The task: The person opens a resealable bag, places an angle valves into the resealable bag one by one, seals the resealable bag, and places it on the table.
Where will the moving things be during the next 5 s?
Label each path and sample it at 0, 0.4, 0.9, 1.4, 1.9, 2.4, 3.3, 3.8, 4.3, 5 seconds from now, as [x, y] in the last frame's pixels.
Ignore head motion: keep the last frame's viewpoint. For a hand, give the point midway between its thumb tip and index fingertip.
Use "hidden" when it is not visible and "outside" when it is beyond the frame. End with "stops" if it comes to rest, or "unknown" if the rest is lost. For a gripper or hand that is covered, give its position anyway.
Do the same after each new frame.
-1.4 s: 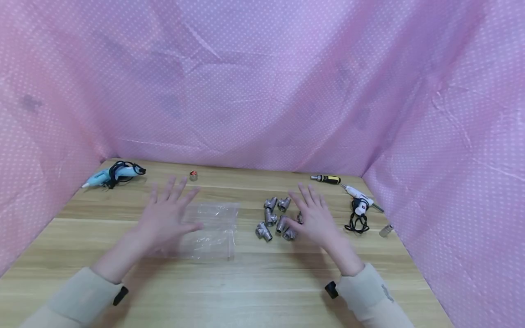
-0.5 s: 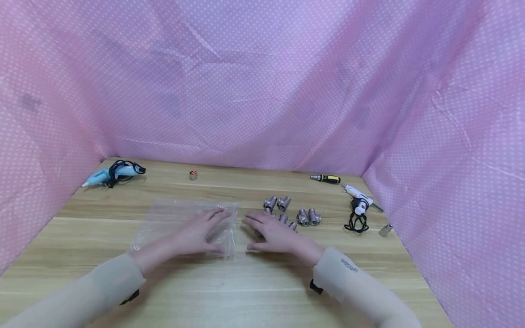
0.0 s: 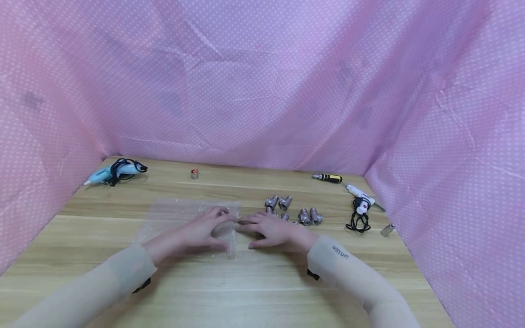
clear resealable bag: [190, 228] [190, 228] [190, 227] [191, 232] [191, 230] [197, 226] [203, 222] [202, 224] [202, 222] [192, 222]
left hand: [231, 234] [230, 239] [222, 238] [215, 234] [209, 222] [218, 219] [216, 215] [219, 214] [225, 216] [221, 213]

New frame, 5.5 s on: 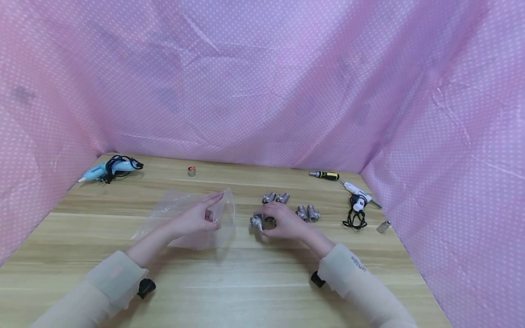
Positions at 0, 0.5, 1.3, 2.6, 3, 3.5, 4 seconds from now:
clear resealable bag: [189, 220] [193, 222] [205, 216] [213, 215] [214, 216] [214, 215] [209, 216]
silver angle valve: [257, 223] [236, 217] [222, 224] [222, 224] [222, 224] hidden hidden
silver angle valve: [281, 216] [281, 216] hidden [280, 220] [281, 218] [269, 213] [245, 217]
left hand: [218, 210] [226, 211] [220, 211] [227, 207] [229, 208] stops
right hand: [255, 224] [234, 219] [238, 218] [276, 219] [277, 219] [266, 215] [241, 219]

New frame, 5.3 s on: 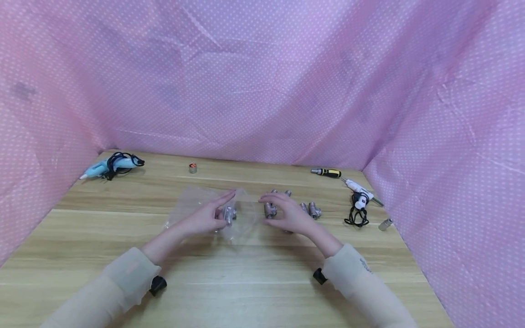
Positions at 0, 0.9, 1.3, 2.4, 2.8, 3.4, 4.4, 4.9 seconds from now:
silver angle valve: [292, 223] [292, 223] [290, 226] [266, 211] [247, 210] [236, 222] stops
right hand: [260, 213] [287, 227] [288, 229] [261, 213] [244, 211] [233, 224] [270, 212] [265, 213]

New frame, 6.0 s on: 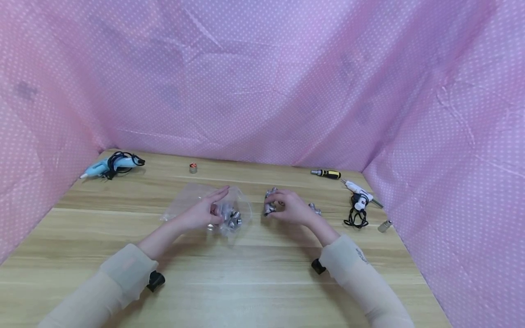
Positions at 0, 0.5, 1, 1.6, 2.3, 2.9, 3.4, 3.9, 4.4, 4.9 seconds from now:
silver angle valve: [269, 209] [260, 203] [244, 211] [237, 208] [237, 209] [237, 209] [237, 209] [237, 209] [237, 209] hidden
silver angle valve: [270, 193] [270, 193] [270, 193] [270, 193] [270, 193] [272, 194] [272, 194] [271, 190] [259, 192] [237, 206]
right hand: [264, 211] [256, 205] [238, 211] [237, 207] [268, 195] [269, 193] [268, 197] [267, 193] [257, 194] [235, 209]

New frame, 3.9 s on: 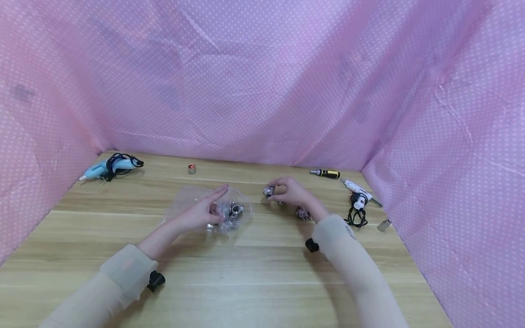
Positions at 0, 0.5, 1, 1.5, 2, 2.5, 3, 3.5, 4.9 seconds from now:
silver angle valve: [269, 190] [257, 192] [236, 207] [230, 215] stops
silver angle valve: [282, 198] [282, 198] [282, 198] [282, 198] [282, 198] [282, 198] [282, 198] [282, 198] [257, 199]
right hand: [266, 193] [255, 194] [233, 209] [225, 217] [249, 207] [277, 202] [282, 199] [281, 199] [256, 203]

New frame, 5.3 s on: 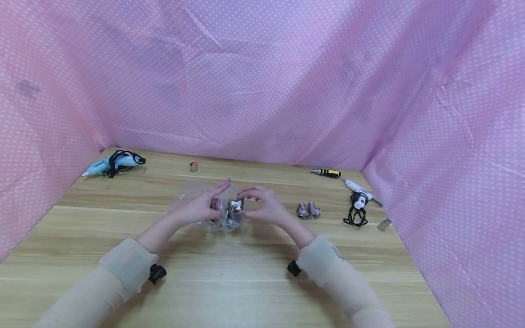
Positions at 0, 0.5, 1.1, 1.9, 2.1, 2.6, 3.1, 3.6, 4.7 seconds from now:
silver angle valve: [236, 205] [225, 203] [224, 202] [224, 202] [224, 202] [224, 202] [224, 202] [224, 202] hidden
silver angle valve: [302, 210] [302, 210] [302, 210] [302, 210] [302, 210] [303, 212] [299, 209] [286, 197] [228, 210]
right hand: [236, 207] [225, 204] [240, 202] [293, 202] [300, 206] [303, 214] [299, 210] [286, 197] [226, 211]

